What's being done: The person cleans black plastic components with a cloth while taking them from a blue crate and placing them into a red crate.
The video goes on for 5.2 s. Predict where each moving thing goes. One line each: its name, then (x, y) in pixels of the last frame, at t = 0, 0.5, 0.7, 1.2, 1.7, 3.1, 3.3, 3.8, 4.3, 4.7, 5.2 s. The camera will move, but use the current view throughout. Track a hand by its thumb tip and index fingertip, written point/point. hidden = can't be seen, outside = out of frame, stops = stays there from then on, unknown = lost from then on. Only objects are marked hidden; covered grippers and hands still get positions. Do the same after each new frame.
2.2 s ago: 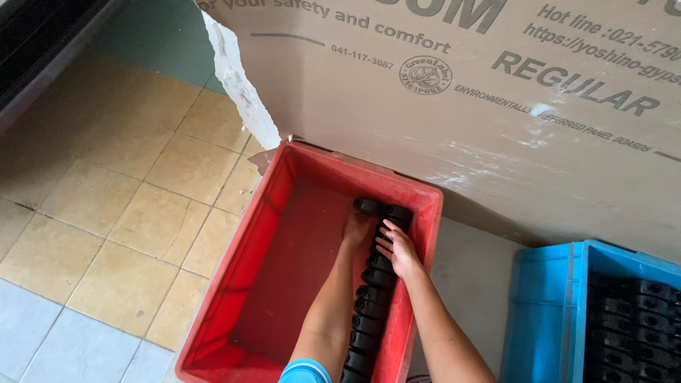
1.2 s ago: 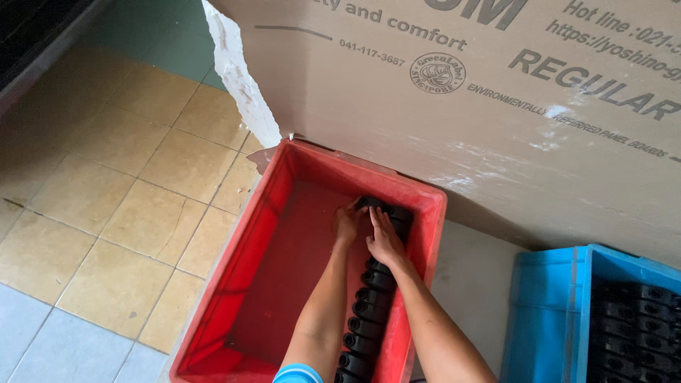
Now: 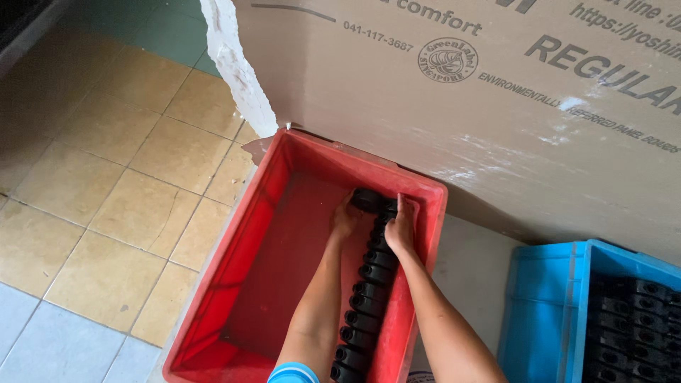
black round plastic component: hidden hidden hidden hidden hidden (620, 299) (645, 304) outside outside outside outside
left hand: (360, 211)/(354, 188) (370, 209)/(353, 192) (369, 212)/(354, 193) (358, 208)/(343, 199) (385, 213)/(387, 206) (644, 325)/(596, 289) outside/(630, 300) outside outside outside outside
right hand: (394, 219)/(402, 193) (389, 226)/(390, 199) (387, 228)/(388, 200) (382, 225)/(381, 197) (544, 298)/(519, 265) (618, 315)/(622, 292) (634, 320)/(649, 297) outside outside outside outside

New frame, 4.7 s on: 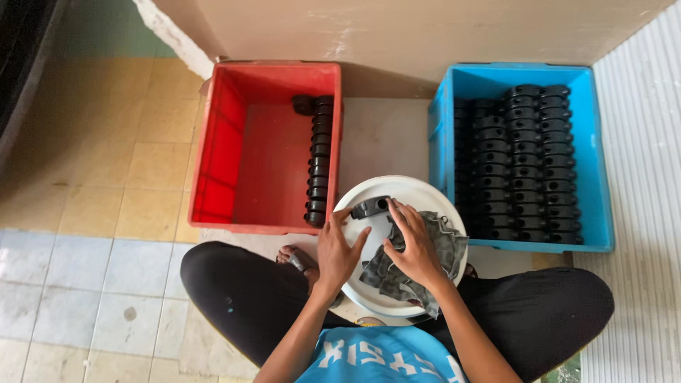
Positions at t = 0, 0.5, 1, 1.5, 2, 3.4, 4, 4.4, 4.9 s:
black round plastic component: (370, 207) (374, 206) (379, 210) (379, 216) (378, 213) (379, 212) (380, 221) stops
grey patterned cloth: (415, 261) (415, 261) (410, 260) (404, 245) (407, 243) (414, 246) (445, 256) (445, 246) (427, 239)
left hand: (371, 231)/(348, 209) (362, 219)/(356, 199) (368, 224)/(363, 203) (376, 228)/(374, 206) (378, 224)/(376, 203) (382, 233)/(365, 191) (376, 245)/(368, 199) (378, 242)/(368, 201) (375, 245)/(369, 209)
right hand: (387, 242)/(386, 203) (410, 225)/(417, 199) (408, 231)/(408, 222) (394, 230)/(395, 203) (395, 229)/(394, 205) (413, 283)/(404, 252) (395, 252)/(403, 219) (411, 240)/(406, 222) (378, 241)/(366, 221)

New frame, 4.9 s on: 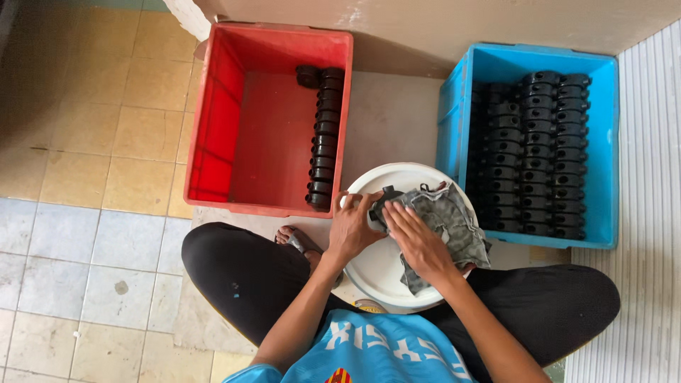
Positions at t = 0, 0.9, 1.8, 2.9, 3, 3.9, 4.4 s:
right hand: (390, 232)/(379, 211) (381, 233)/(379, 207) (394, 237)/(401, 206) (384, 258)/(386, 223) (397, 267)/(397, 232) (394, 232)/(386, 222) (383, 226)/(381, 211)

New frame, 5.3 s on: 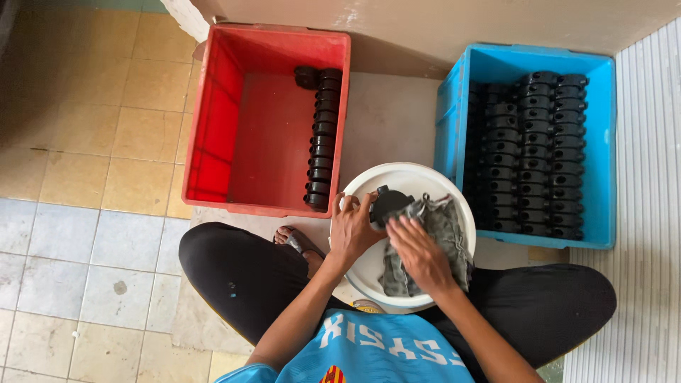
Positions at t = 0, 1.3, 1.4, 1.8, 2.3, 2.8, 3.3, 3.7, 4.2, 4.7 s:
black round plastic component: (390, 207) (391, 208) (389, 206) (377, 211) (387, 207) (388, 200) (386, 199) (385, 209) (377, 210) (373, 209)
grey patterned cloth: (428, 245) (429, 251) (431, 252) (434, 253) (434, 253) (434, 253) (429, 244) (427, 245) (410, 233) (411, 241)
left hand: (385, 226)/(375, 199) (387, 231)/(374, 198) (386, 230)/(372, 196) (378, 235)/(360, 202) (394, 230)/(377, 189) (391, 224)/(380, 174) (386, 223)/(373, 181) (380, 235)/(375, 194) stops
right hand: (393, 243)/(386, 229) (395, 247)/(387, 233) (407, 250)/(398, 236) (409, 237)/(408, 217) (406, 235)/(418, 198) (396, 244)/(417, 210) (391, 232)/(412, 210) (404, 236)/(398, 219) (380, 222)/(372, 204) (376, 235)/(368, 218)

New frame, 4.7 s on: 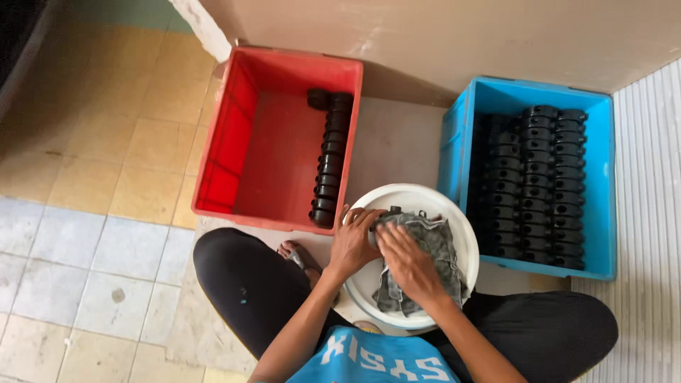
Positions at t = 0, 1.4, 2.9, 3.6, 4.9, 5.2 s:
grey patterned cloth: (417, 261) (430, 268) (427, 261) (428, 264) (427, 265) (423, 271)
right hand: (383, 253)/(375, 236) (400, 265)/(381, 247) (407, 245)/(393, 227) (411, 251)/(403, 230) (410, 249)/(404, 227) (404, 260)/(382, 241)

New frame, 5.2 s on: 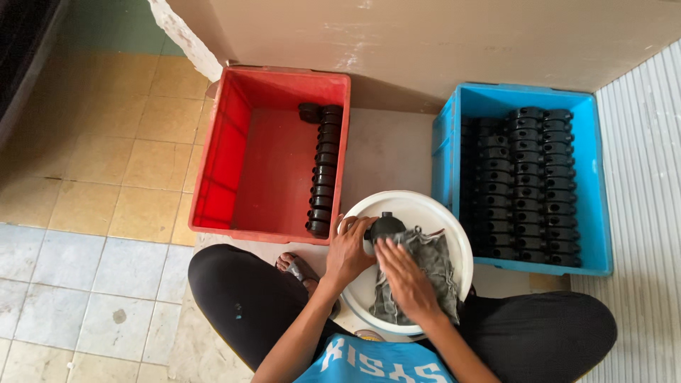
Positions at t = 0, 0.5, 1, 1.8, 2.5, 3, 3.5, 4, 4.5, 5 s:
black round plastic component: (386, 233) (385, 232) (386, 234) (309, 156) (280, 126) (296, 118) (302, 118) (304, 123) (304, 119) (300, 116)
grey patterned cloth: (417, 276) (415, 270) (416, 276) (400, 279) hidden hidden hidden hidden hidden hidden
left hand: (379, 249)/(376, 218) (383, 257)/(375, 217) (386, 258)/(375, 218) (314, 178)/(294, 149) (289, 124)/(271, 128) (305, 115)/(286, 120) (309, 121)/(300, 120) (311, 121)/(297, 125) (311, 124)/(299, 124) (285, 111)/(294, 115)
right hand: (398, 266)/(376, 248) (399, 255)/(383, 236) (401, 273)/(394, 248) (345, 183)/(342, 153) (299, 144)/(305, 130) (313, 141)/(318, 126) (309, 137)/(315, 122) (314, 142)/(319, 123) stops

